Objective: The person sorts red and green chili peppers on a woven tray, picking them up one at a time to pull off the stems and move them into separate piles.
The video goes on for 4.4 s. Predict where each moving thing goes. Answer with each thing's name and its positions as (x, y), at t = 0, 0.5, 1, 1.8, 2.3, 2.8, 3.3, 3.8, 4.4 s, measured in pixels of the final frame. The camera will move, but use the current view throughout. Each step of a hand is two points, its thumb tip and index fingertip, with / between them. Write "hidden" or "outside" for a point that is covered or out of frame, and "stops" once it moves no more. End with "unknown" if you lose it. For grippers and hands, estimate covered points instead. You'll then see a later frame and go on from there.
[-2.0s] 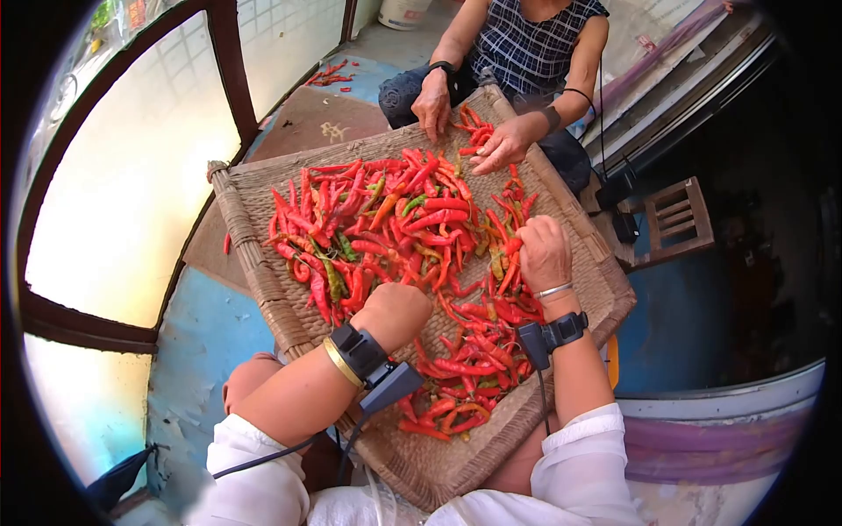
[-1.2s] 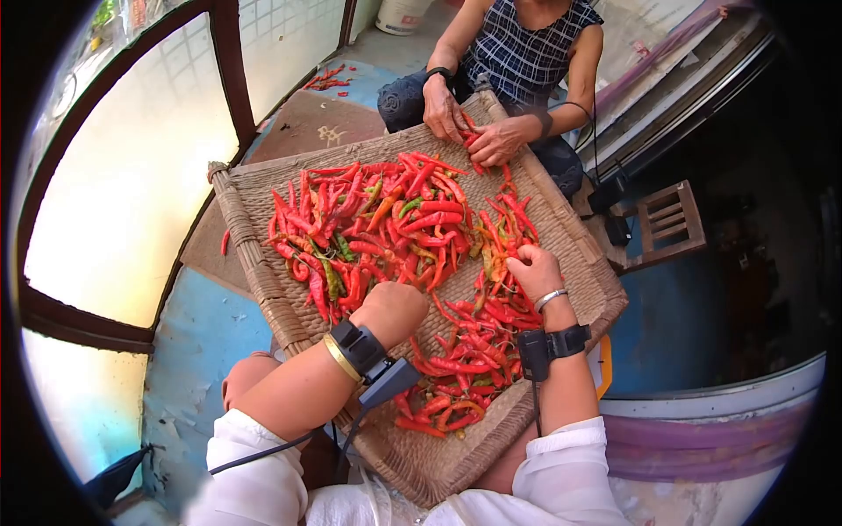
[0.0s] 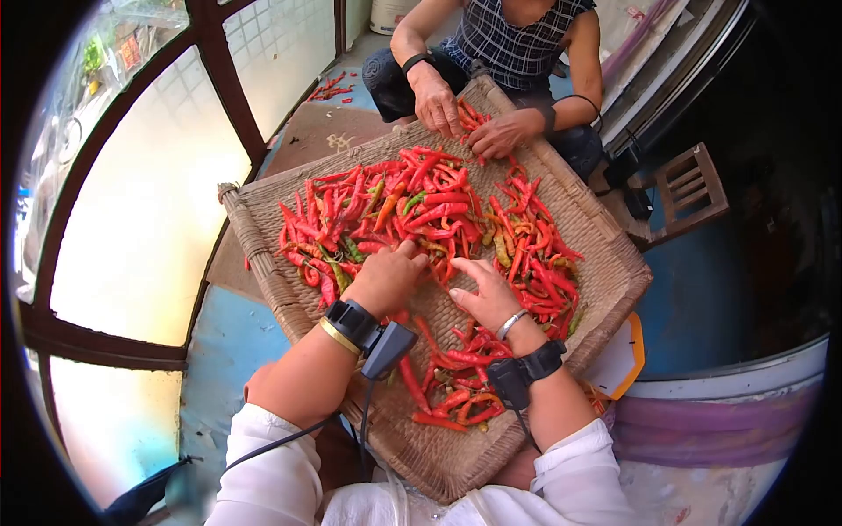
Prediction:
small orange chili: hidden hidden hidden hidden hidden hidden (452, 282) (443, 267) hidden
left hand: (407, 285)/(423, 261) (428, 307)/(433, 296) (454, 288)/(459, 279) (421, 299)/(424, 272) (437, 314)/(440, 292) (458, 344)/(465, 333) (431, 313)/(442, 279) (446, 296)/(443, 285) (449, 270)/(452, 248)
right hand: (452, 295)/(454, 261) (451, 287)/(449, 274) (456, 298)/(455, 274) (542, 240)/(554, 225) (437, 296)/(441, 275) (443, 302)/(445, 311) (527, 244)/(518, 239) (453, 276)/(448, 269) (554, 236)/(547, 233)

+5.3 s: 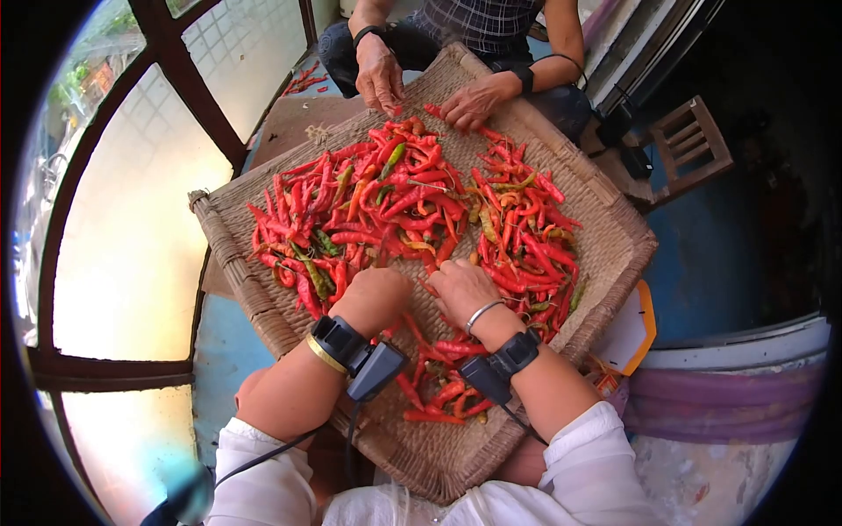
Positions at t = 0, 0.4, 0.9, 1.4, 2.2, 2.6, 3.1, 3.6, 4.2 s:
slender orange-red chili: (446, 249) (446, 249) (446, 249) (446, 249) (503, 193) (530, 183) (530, 183) hidden hidden
red chili: hidden hidden (436, 260) (530, 184) hidden hidden hidden hidden hidden
left hand: (396, 304)/(393, 298) (410, 315)/(405, 311) (404, 293)/(397, 283) (401, 285)/(396, 279) (401, 277)/(408, 271) (405, 279)/(405, 277) (403, 258)/(416, 240) (399, 269)/(396, 265) (455, 311)/(463, 298)
right hand: (436, 295)/(441, 285) (425, 266)/(441, 261) (438, 267)/(448, 259) (529, 206)/(540, 191) (518, 189)/(516, 184) (451, 258)/(447, 242) (550, 201)/(532, 202) (456, 255)/(448, 252) (495, 226)/(486, 221)

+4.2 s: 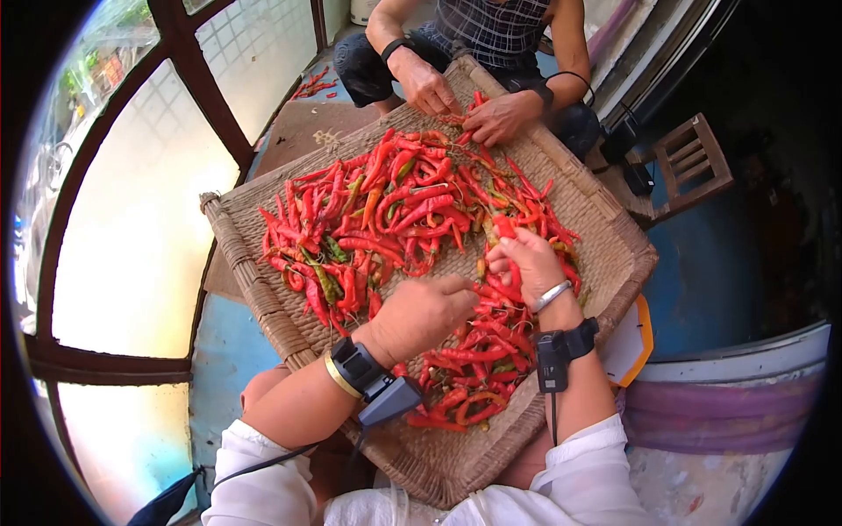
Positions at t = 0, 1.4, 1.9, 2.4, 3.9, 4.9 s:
left hand: (462, 319)/(470, 307) (412, 268)/(411, 258) (415, 275)/(419, 266) (425, 271)/(421, 264) (450, 276)/(456, 272) (410, 266)/(411, 262)
right hand: (502, 239)/(493, 234) (540, 245)/(560, 214) (478, 300)/(482, 281) (477, 312)/(476, 292) (480, 302)/(481, 268) (583, 224)/(578, 218)

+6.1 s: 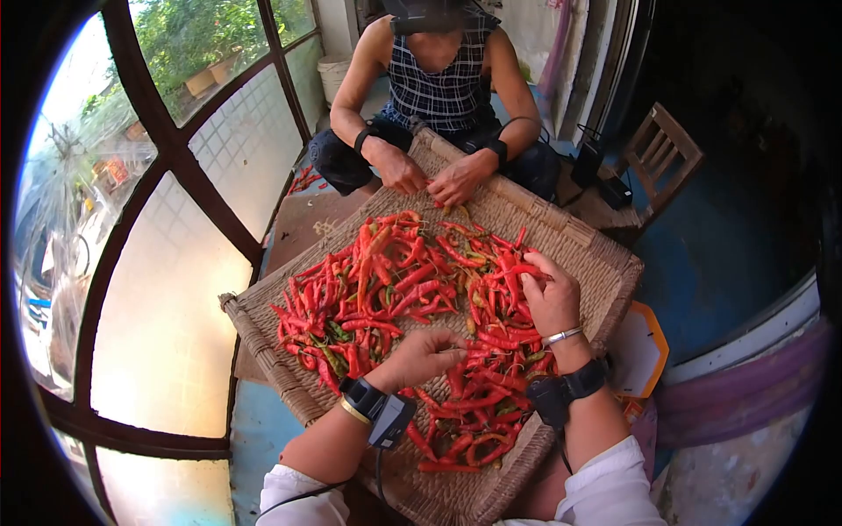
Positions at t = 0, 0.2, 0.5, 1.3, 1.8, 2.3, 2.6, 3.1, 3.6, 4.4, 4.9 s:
red chili: hidden hidden (453, 340) (486, 303) hidden hidden hidden hidden hidden hidden hidden
tapered orange chili: hidden hidden hidden hidden hidden hidden hidden hidden hidden (439, 323) (534, 250)
left hand: (464, 358)/(465, 356) (456, 336)/(460, 335) (446, 330)/(451, 325) (425, 311)/(423, 306) (393, 319)/(391, 276) (410, 329)/(413, 314) (417, 365)/(418, 352) (428, 357)/(432, 349) (435, 339)/(446, 339) (412, 306)/(432, 296) (437, 356)/(430, 347)
right hand: (522, 279)/(527, 264) (511, 303)/(513, 281) (455, 352)/(452, 349) (487, 310)/(489, 297) (485, 316)/(490, 301) (455, 338)/(457, 323) (445, 346)/(443, 324) (422, 364)/(419, 342) (428, 355)/(431, 342) (448, 347)/(445, 342) (451, 319)/(453, 311)

